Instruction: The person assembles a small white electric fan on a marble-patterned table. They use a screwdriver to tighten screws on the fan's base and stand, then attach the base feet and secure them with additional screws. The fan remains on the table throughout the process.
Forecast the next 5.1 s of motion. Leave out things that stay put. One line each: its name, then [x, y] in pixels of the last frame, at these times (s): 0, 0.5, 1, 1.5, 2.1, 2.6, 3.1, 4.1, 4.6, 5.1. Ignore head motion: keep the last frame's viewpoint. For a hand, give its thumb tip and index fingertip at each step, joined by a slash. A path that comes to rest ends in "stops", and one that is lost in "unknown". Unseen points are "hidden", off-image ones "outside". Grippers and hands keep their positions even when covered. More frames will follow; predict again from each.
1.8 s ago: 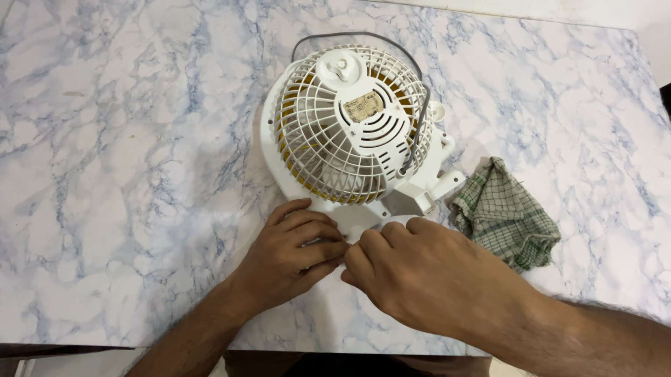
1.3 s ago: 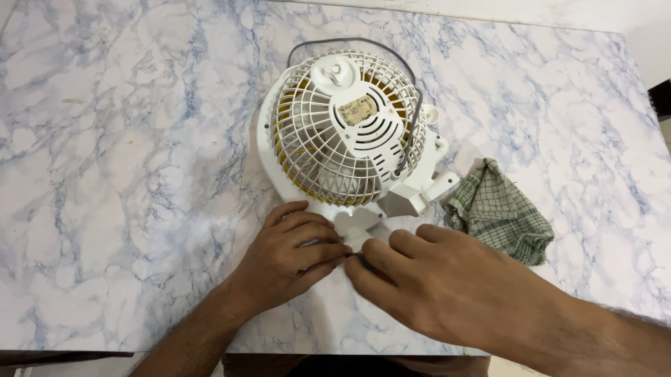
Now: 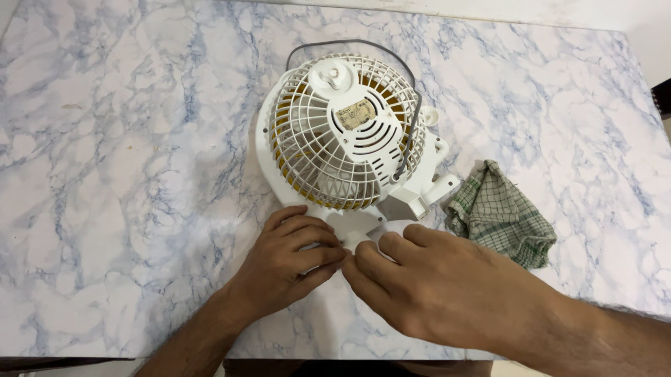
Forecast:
small white electric fan: [347, 142] [346, 142] [343, 137] [349, 140] [350, 132] [355, 140] [352, 138] [332, 138] stops
left hand: [337, 268]/[341, 255] [333, 269]/[336, 257] [344, 280]/[339, 246] [343, 272]/[340, 248] [321, 254]/[305, 234] [316, 253]/[306, 241] [321, 254]/[305, 242] [307, 259]/[294, 243] [315, 253]/[291, 248] [322, 260]/[306, 259]
right hand: [393, 289]/[361, 256] [382, 264]/[383, 255] [373, 278]/[363, 239] [460, 231]/[447, 189] [396, 229]/[390, 195] [399, 245]/[401, 225] [402, 237]/[402, 217] [380, 246]/[378, 203] [481, 166]/[477, 159] [457, 163]/[451, 153]

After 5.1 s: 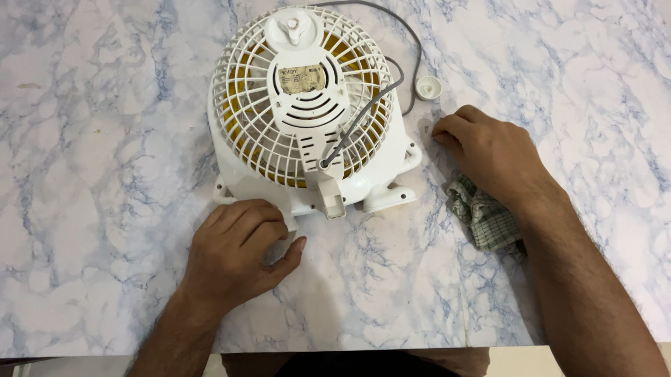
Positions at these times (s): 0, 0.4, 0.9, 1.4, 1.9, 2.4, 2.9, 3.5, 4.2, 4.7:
small white electric fan: [307, 112] [304, 113] [302, 115] [303, 115] [305, 116] [305, 116] [312, 124] [311, 115] [305, 115] [304, 115]
small black screwdriver: hidden [471, 160] [440, 208] [449, 201] [459, 193] [433, 199] [443, 195] [419, 203] [412, 208] hidden
left hand: [297, 240]/[279, 238] [291, 234]/[278, 230] [279, 234]/[271, 228] [282, 234]/[273, 230] [295, 230]/[272, 225] [325, 224]/[318, 189] [332, 244]/[335, 238] [321, 219]/[328, 203] [326, 222]/[319, 192] [320, 223]/[318, 189]
right hand: [444, 141]/[438, 131] [442, 166]/[440, 152] [408, 218]/[397, 202] [413, 217]/[400, 197] [458, 202]/[442, 190] [440, 214]/[430, 195] [451, 206]/[442, 191] [434, 218]/[422, 201] [406, 227]/[397, 195] [411, 224]/[405, 204]

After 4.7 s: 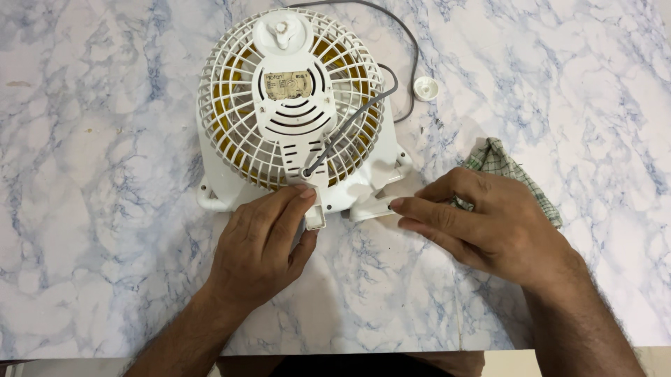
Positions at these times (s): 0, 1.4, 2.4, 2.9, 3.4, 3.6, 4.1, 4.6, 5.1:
small white electric fan: [294, 115] [297, 115] [294, 115] [291, 122] [304, 120] stops
left hand: [312, 225]/[309, 191] [293, 229]/[283, 210] [291, 226]/[284, 217] [288, 226]/[282, 222] [318, 246]/[314, 248] [354, 245]/[361, 225] [412, 229]/[412, 201] [408, 225]/[416, 201] [418, 229]/[419, 202]
right hand: [404, 228]/[397, 208] [399, 222]/[393, 197] [407, 231]/[389, 208] [420, 228]/[385, 204] [401, 227]/[398, 197] [398, 226]/[395, 195] [399, 229]/[397, 198] [404, 218]/[392, 198] [401, 226]/[389, 203]

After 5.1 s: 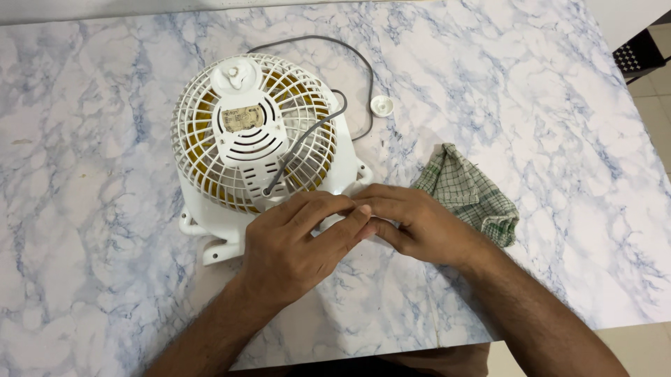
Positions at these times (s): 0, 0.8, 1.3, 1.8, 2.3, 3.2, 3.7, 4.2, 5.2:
left hand: [369, 233]/[363, 209] [349, 232]/[372, 211] [360, 231]/[356, 211] [363, 238]/[360, 223] [360, 234]/[363, 212] [317, 242]/[314, 212] [310, 240]/[312, 221] [309, 240]/[311, 219] [249, 258]/[238, 240]
right hand: [363, 233]/[349, 213] [364, 231]/[349, 206] [360, 233]/[348, 211] [366, 231]/[353, 213] [359, 232]/[357, 204] [400, 250]/[361, 219] [362, 242]/[359, 213] [346, 233]/[379, 220] [350, 214]/[345, 202]

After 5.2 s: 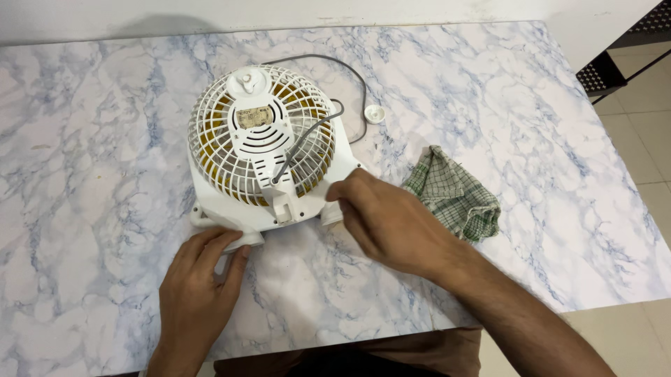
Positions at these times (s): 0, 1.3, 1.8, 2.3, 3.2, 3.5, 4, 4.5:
small black screwdriver: hidden hidden [433, 172] hidden hidden hidden [356, 208] [366, 191]
left hand: [246, 251]/[236, 234] [237, 271]/[217, 221] [311, 280]/[284, 218] [302, 255]/[298, 230] [315, 267]/[312, 231] [321, 265]/[316, 230] [333, 279]/[322, 238] [321, 239]/[317, 216]
right hand: [342, 207]/[338, 196] [419, 167]/[420, 164] [408, 180]/[407, 177] [339, 234]/[332, 222] [338, 243]/[328, 223] [336, 240]/[325, 223] [356, 227]/[331, 202] [362, 205]/[353, 179]

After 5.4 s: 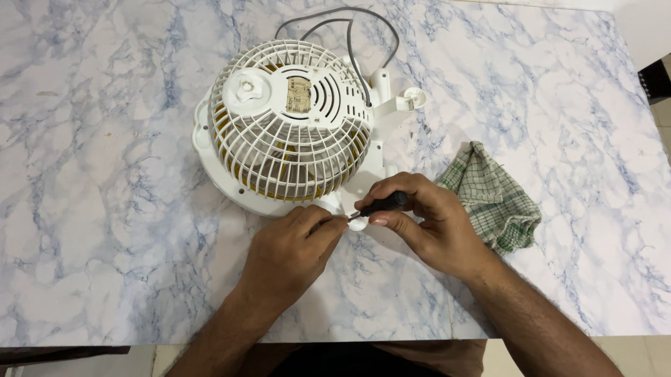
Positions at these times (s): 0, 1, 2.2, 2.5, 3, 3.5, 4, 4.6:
small black screwdriver: [383, 205] [371, 208] [364, 211] [367, 203] [361, 215] [358, 215] [365, 212] [364, 212]
right hand: [376, 222]/[373, 200] [363, 228]/[363, 198] [365, 224]/[355, 190] [368, 218]/[357, 186] [363, 235]/[362, 202] [365, 228]/[346, 196] [364, 230]/[356, 193] [377, 232]/[360, 192]

